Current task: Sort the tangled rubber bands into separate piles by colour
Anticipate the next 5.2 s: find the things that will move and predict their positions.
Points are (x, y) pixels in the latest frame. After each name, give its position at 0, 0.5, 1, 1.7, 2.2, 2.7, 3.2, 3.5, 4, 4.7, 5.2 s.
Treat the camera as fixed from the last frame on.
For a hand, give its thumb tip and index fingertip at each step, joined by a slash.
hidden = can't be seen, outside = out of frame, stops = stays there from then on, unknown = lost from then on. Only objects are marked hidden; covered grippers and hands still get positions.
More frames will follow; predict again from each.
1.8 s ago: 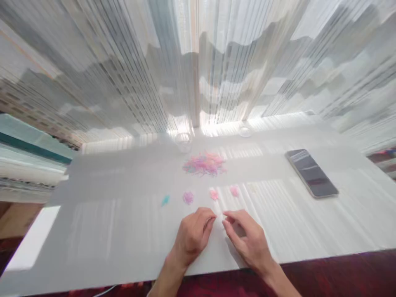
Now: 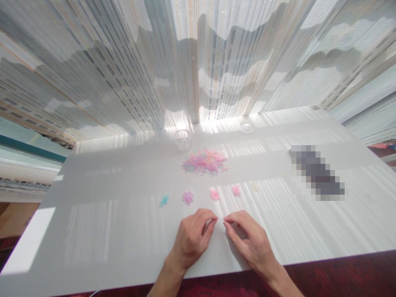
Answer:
single pink rubber band: (221, 219) (221, 219) (221, 219) (244, 201) (243, 196) (242, 196) (218, 200) (217, 200) (242, 194) (240, 194) (240, 192)
right hand: (229, 223)/(225, 224) (229, 222)/(226, 224) (229, 221)/(227, 224) (249, 203)/(247, 205) (248, 197)/(245, 198) (248, 196)/(246, 198) (221, 201)/(219, 203) (223, 202)/(219, 203) (247, 196)/(244, 197) (245, 197)/(241, 196) (246, 195)/(241, 191)

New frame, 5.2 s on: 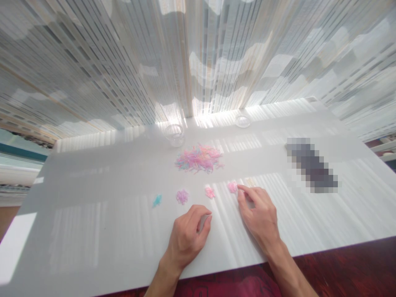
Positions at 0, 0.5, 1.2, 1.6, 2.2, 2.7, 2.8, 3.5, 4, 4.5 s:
left hand: (206, 217)/(210, 216) (207, 217)/(211, 217) (202, 207)/(206, 209) (194, 161)/(197, 154) (222, 171)/(224, 167) (210, 159)/(213, 155) (203, 158)/(204, 154) (193, 157)/(197, 156) (194, 155)/(196, 156) (192, 154)/(194, 156)
right hand: (242, 192)/(237, 188) (242, 192)/(237, 187) (239, 147)/(239, 151) (241, 142)/(245, 153) stops

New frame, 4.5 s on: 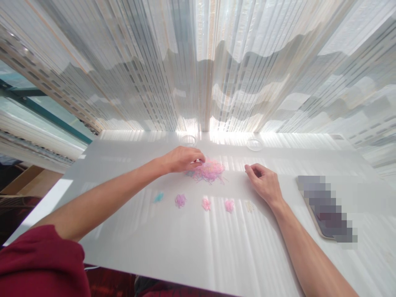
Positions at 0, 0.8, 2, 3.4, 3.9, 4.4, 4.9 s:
small tangled clump of mostly purple rubber bands: hidden hidden (204, 163) (199, 233) stops
left hand: (199, 164)/(200, 166) (198, 162)/(200, 165) (200, 161)/(200, 165) (195, 238)/(198, 232) (185, 229)/(189, 226) (189, 226)/(192, 216) (198, 249)/(195, 229)

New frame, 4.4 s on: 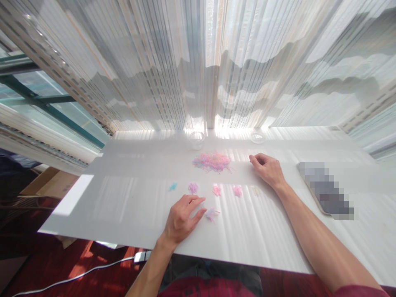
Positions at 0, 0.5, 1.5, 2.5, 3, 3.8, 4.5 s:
left hand: (203, 207)/(205, 199) (213, 225)/(209, 209) (204, 212)/(207, 212) (208, 206)/(212, 205) (209, 209)/(212, 207) stops
right hand: (249, 155)/(253, 165) (253, 153)/(255, 163) (215, 215)/(215, 213) (219, 207)/(216, 206) (219, 205)/(216, 208) stops

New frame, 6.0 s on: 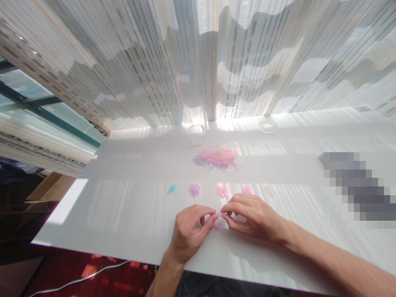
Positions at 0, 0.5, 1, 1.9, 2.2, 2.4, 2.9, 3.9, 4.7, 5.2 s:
left hand: (214, 216)/(215, 215) (214, 215)/(215, 215) (212, 214)/(215, 214) (211, 215)/(214, 212) (211, 214)/(214, 212) (211, 214)/(213, 215) (210, 213)/(213, 216) (163, 192)/(165, 191) stops

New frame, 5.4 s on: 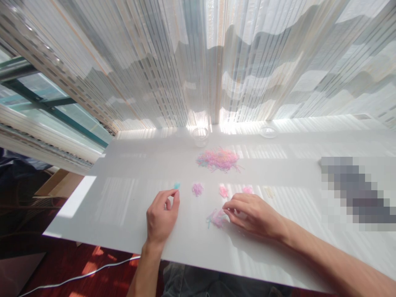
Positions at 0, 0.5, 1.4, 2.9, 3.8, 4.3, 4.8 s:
left hand: (176, 194)/(178, 193) (210, 222)/(214, 214) (217, 225)/(219, 219) (216, 223)/(221, 222) (207, 211)/(209, 213) (208, 211)/(211, 214) (207, 214)/(214, 212)
right hand: (230, 208)/(226, 214) (233, 216)/(228, 217) (228, 221)/(222, 220) (229, 220)/(227, 225) (231, 216)/(229, 221) (233, 217)/(225, 219) (234, 219)/(228, 221)

